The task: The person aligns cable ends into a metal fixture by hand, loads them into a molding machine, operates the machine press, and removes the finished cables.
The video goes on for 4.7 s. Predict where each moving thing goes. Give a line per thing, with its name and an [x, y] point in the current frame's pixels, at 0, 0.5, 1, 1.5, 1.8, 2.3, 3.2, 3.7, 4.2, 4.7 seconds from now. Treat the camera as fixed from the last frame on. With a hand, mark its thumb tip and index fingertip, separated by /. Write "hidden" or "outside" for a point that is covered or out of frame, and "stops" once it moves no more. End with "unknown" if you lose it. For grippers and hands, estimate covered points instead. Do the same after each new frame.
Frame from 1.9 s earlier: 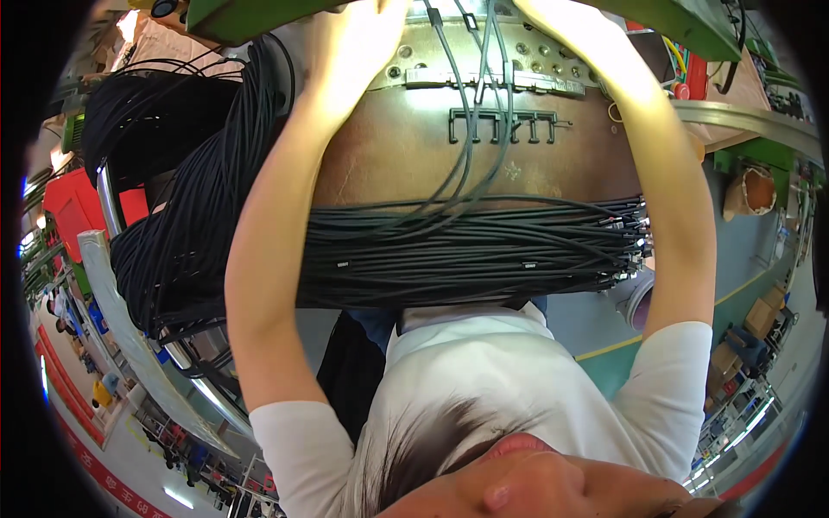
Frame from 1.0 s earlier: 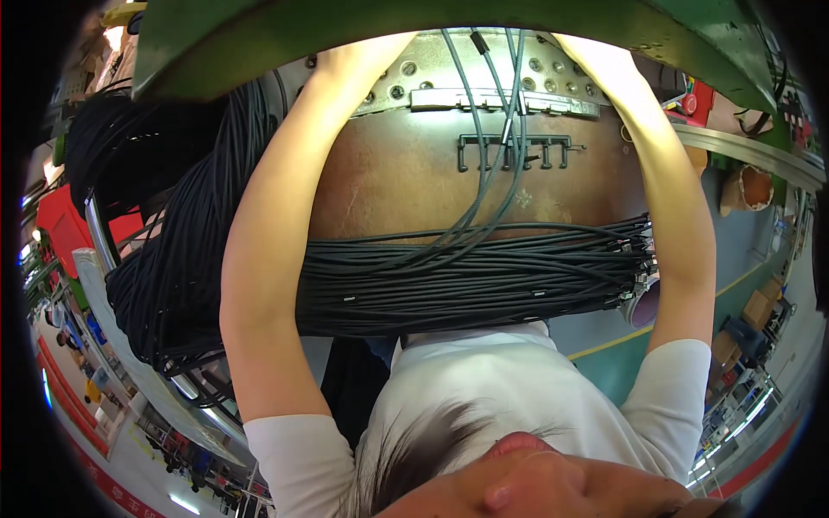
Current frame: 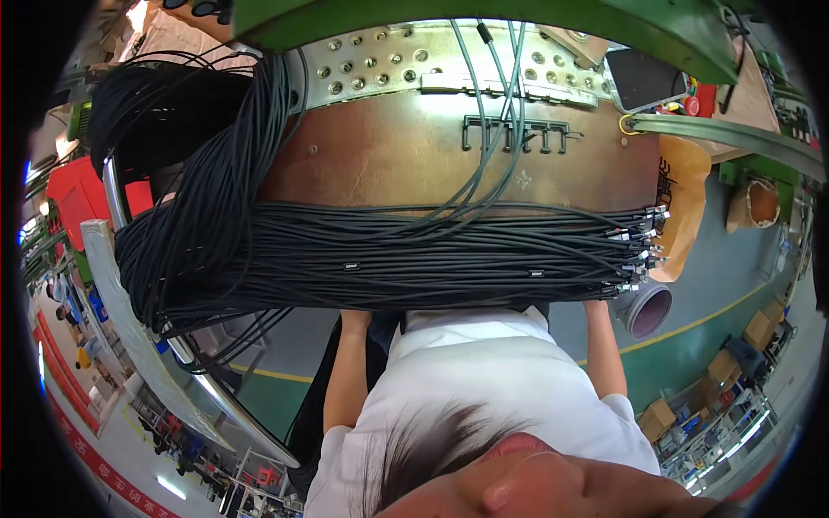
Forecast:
slotted metal fixture bar: [510, 88] [510, 88] [510, 88] [510, 88] [519, 103] [542, 119] [533, 186] stops
black plastic molding runner: [518, 129] [518, 129] [550, 144] hidden hidden hidden hidden hidden hidden hidden
set of four black cables: [492, 166] [492, 166] [493, 165] [481, 155] [479, 155] [505, 159] stops
set of four black cables: hidden hidden hidden hidden hidden hidden [536, 253] [495, 274] [471, 269] [477, 264]
left hand: [358, 279]/[356, 264] [371, 283]/[365, 265] [516, 241]/[497, 178] [396, 217]/[399, 187] [381, 220]/[385, 202] [453, 257]/[413, 236] [531, 267]/[543, 265] [502, 260]/[521, 270] [465, 264]/[493, 274] [482, 257]/[507, 275]
right hand: [598, 260]/[589, 239] [619, 242]/[612, 232] [583, 148]/[580, 129] [554, 106]/[555, 74] [535, 102]/[531, 72] [583, 135]/[575, 104] [529, 241]/[503, 234] [536, 212]/[525, 195] [524, 195]/[526, 196] [518, 201]/[517, 198]

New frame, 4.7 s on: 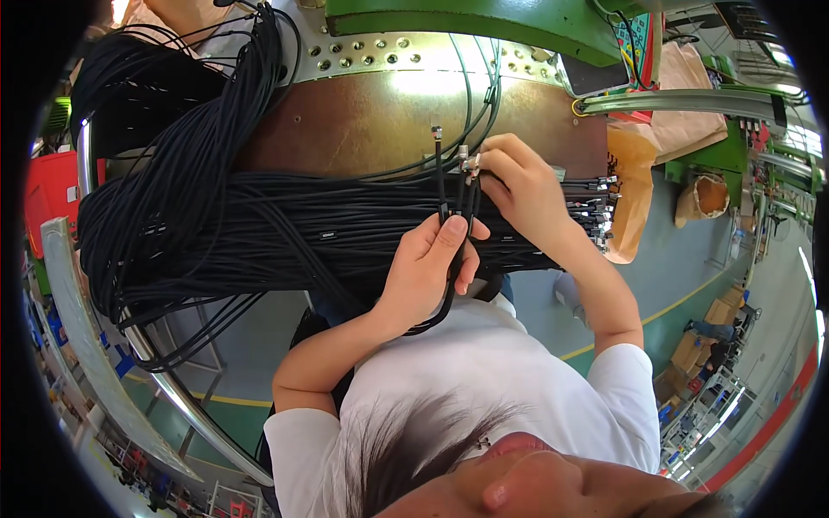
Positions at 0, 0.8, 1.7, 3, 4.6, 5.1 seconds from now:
slotted metal fixture bar: [495, 167] [503, 171] [512, 169] [508, 167] hidden hidden
set of four black cables: [479, 123] [479, 123] [479, 123] [467, 99] hidden hidden
set of four black cables: [457, 223] [468, 233] [505, 230] [515, 234] [448, 140] [445, 149]
left hand: [462, 216]/[484, 237] [464, 226]/[485, 242] [512, 232]/[509, 262] [463, 22]/[483, 36] [385, 8]/[369, 2] [402, 23]/[392, 9]
right hand: [487, 173]/[487, 167] [494, 179]/[495, 169] [540, 183]/[538, 170] [514, 3]/outside [475, 18]/[472, 20] [477, 6]/[480, 14]

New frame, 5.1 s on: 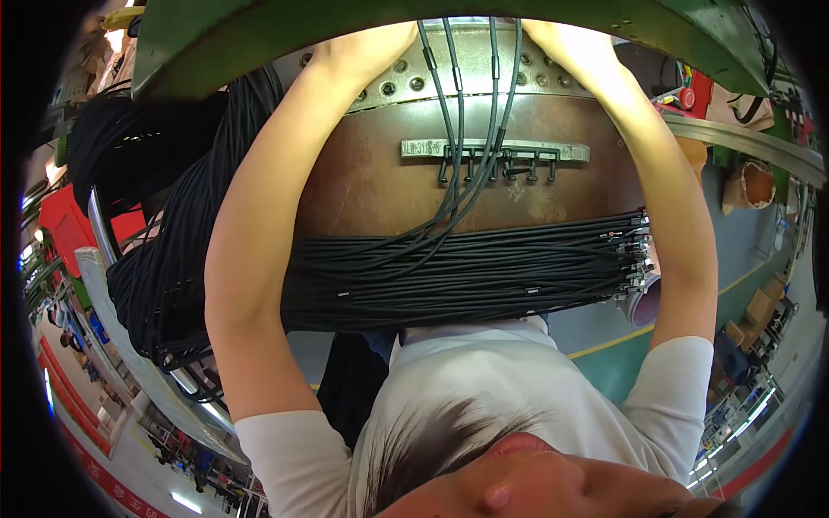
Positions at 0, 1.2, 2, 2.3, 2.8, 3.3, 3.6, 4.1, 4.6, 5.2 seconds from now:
slotted metal fixture bar: [496, 150] [496, 150] [496, 150] [496, 150] [496, 150] [496, 150] [496, 150] [496, 150] [513, 129] [529, 120]
black plastic molding runner: [500, 161] [500, 161] [500, 161] [500, 161] [500, 161] [500, 161] [500, 161] [500, 161] [535, 94] hidden
set of four black cables: [469, 175] [455, 144] stops
large bundle of black cables with metal plugs: [414, 281] [414, 281] [315, 309] [354, 297] [366, 271] [342, 185] [370, 177] [398, 220] [403, 214] [400, 205]
looped bundle of black cables: [201, 201] [201, 201] [201, 201] [201, 201] [198, 187] [163, 182] [130, 223] [138, 199] stops
left hand: [405, 27]/[392, 10] [381, 273]/[368, 256] [296, 306]/[292, 283] [303, 325]/[324, 304] [224, 278]/[247, 290] [221, 252]/[238, 262] [287, 237]/[274, 191] [346, 242]/[318, 194] [460, 244]/[467, 187] [480, 213]/[463, 200]
right hand: outside/[499, 4] [615, 239]/[599, 216] [454, 329]/[433, 318] [371, 280]/[351, 266] [493, 301]/[501, 278] [561, 260]/[589, 223] [558, 196]/[584, 122] [543, 202]/[554, 119] [522, 109]/[551, 88] [548, 286]/[547, 282]

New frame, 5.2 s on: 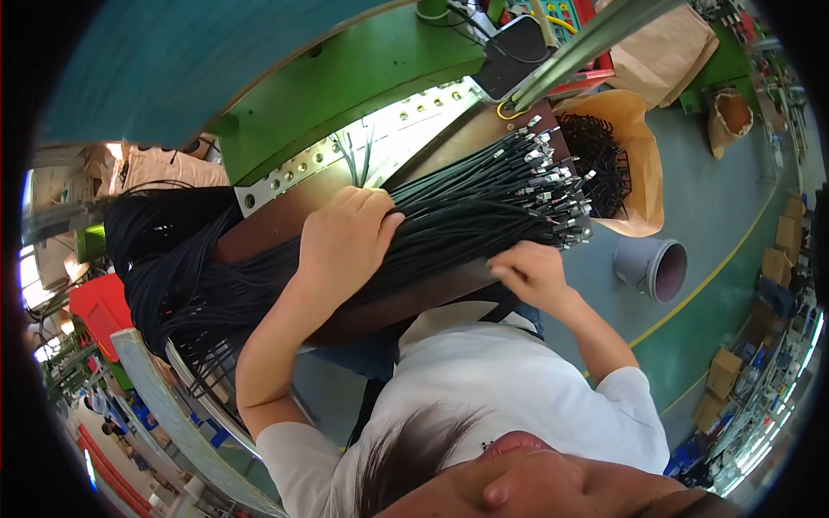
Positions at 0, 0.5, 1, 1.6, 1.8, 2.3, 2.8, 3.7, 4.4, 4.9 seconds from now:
slotted metal fixture bar: [421, 137] [421, 137] [421, 137] [421, 137] [421, 137] [417, 161] [403, 169] [428, 161] [435, 162] [435, 162]
set of four black cables: hidden [500, 243] [535, 230] [392, 246] [391, 244] [380, 242] [378, 246] [424, 251] [399, 232] [403, 226]
large bundle of black cables with metal plugs: [369, 246] [346, 266] stops
left hand: [395, 225]/[384, 221] [500, 226]/[486, 215] [531, 257]/[530, 261] [412, 252]/[425, 247] [402, 249]/[415, 244] [383, 236]/[410, 227] [384, 248]/[407, 245] [438, 265]/[441, 255] [402, 230]/[434, 227] [378, 219]/[404, 206]
right hand: [496, 272]/[493, 269] [498, 257]/[490, 256] [522, 247]/[512, 239] [385, 208]/[373, 212] [384, 229]/[378, 225] [425, 176]/[414, 151] [406, 180]/[393, 172] [446, 164]/[430, 154] [411, 184]/[392, 174] [432, 175]/[425, 165]

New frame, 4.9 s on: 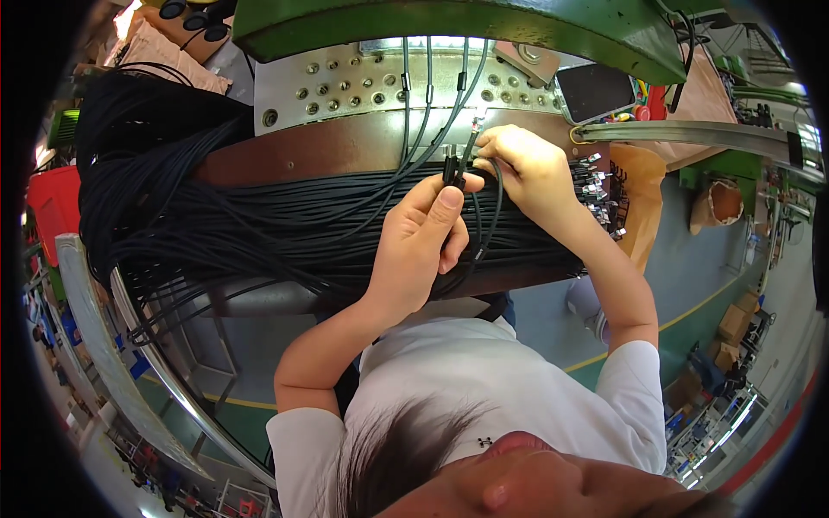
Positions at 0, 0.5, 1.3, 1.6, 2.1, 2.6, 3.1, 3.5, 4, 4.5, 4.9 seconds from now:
slotted metal fixture bar: hidden hidden hidden hidden hidden hidden [463, 56] [426, 67] [436, 78] [436, 78] [423, 83]
slotted metal fixture bar: [499, 153] [499, 153] [499, 153] [503, 151] [506, 155] [479, 146] stops
black plastic molding runner: hidden hidden hidden hidden hidden hidden [475, 71] [430, 79] [439, 89] [439, 89] [423, 90]
set of four black cables: [424, 140] [424, 140] [424, 140] [424, 140] [424, 140] [389, 146] [433, 167] [363, 270] [406, 275] [210, 72] hidden
set of four black cables: [464, 207] [483, 211] [492, 202] [503, 207] [514, 218] [494, 231] stops
left hand: [452, 192]/[478, 188] [464, 200]/[488, 198] [473, 219]/[481, 226] [477, 229]/[489, 215] [537, 268]/[553, 252] [406, 55]/[434, 67] [445, 134]/[457, 160] [368, 276]/[385, 298] [399, 279]/[418, 305] [111, 109]/[123, 106] [371, 98]/[374, 75]
right hand: [491, 164]/[491, 152] [534, 148]/[538, 134] [548, 154]/[544, 143] [540, 161]/[541, 149] [532, 168]/[534, 161] [448, 42]/[444, 28] [462, 35]/[463, 50] [463, 80]/[455, 58] [485, 233]/[477, 227] [546, 315]/[545, 300] [456, 94]/[458, 70]

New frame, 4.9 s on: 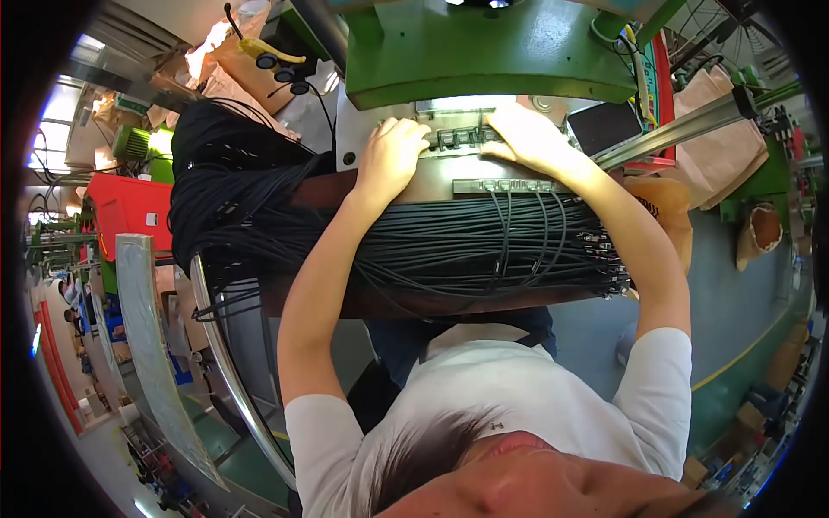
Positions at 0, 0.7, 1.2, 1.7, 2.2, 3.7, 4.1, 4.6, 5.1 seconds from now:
slotted metal fixture bar: [464, 135] [523, 160] hidden hidden hidden [498, 166] stops
set of four black cables: [523, 249] [523, 249] hidden hidden hidden [458, 200] [467, 210] [479, 212] [469, 204]
left hand: [425, 147]/[426, 129] [471, 152]/[481, 139] [448, 140]/[424, 81] [391, 155]/[375, 103] [434, 173]/[444, 137] [454, 82]/[461, 87] [438, 99]/[429, 89] [438, 101]/[425, 90] [397, 352]/[405, 346]
right hand: [490, 142]/[490, 123] [551, 196]/[558, 157] unknown

